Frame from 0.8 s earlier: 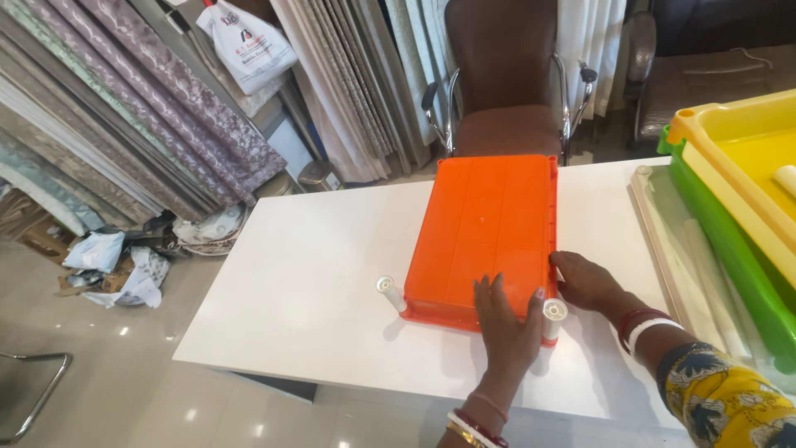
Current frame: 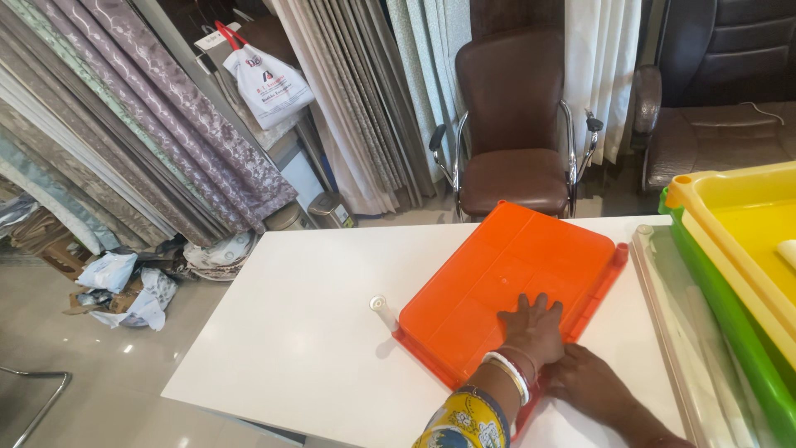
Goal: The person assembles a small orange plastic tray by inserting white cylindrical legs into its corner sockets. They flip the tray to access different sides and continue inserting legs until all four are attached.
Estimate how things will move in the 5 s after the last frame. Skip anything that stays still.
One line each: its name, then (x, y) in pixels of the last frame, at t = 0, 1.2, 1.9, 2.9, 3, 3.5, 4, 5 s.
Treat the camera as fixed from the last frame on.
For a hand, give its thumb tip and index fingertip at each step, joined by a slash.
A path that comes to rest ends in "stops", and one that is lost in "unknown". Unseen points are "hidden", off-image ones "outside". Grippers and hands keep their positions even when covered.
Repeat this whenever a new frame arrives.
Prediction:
orange plastic tray: (510, 292) (477, 302) (470, 307) (450, 305) (449, 304) (470, 306) stops
short white cylindrical leg: hidden hidden hidden outside outside outside (726, 339) (583, 335)
left hand: (555, 346)/(555, 307) (526, 354)/(540, 316) (487, 373)/(511, 338) (555, 369)/(547, 327) (564, 374)/(553, 330) outside/(781, 321) outside (598, 342)/(586, 327)
right hand: (550, 396)/(547, 379) (566, 349)/(553, 288) (530, 390)/(531, 336) (559, 369)/(553, 340) (565, 369)/(559, 338) outside outside (598, 365)/(592, 331)

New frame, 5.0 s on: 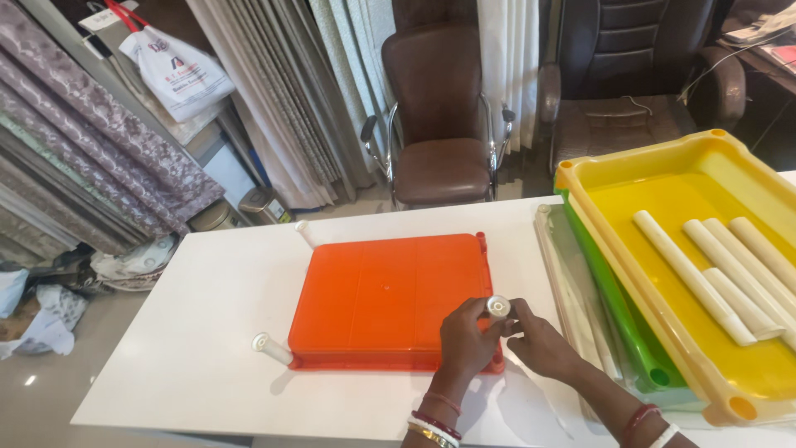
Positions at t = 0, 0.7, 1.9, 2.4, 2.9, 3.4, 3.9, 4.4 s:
short white cylindrical leg: (496, 314) (513, 319) (515, 325) (513, 326) (510, 329) (507, 334) stops
left hand: (506, 320)/(497, 308) (519, 332)/(509, 317) (516, 336)/(510, 320) (513, 340)/(510, 303) (514, 340)/(500, 327) (519, 354)/(503, 335) (508, 357)/(502, 332) (504, 360)/(503, 328)
right hand: (511, 339)/(506, 309) (516, 336)/(508, 314) (516, 345)/(517, 322) (517, 348)/(515, 335) (513, 352)/(511, 334) (509, 355)/(508, 333) (502, 350)/(506, 332) (502, 351)/(496, 313)

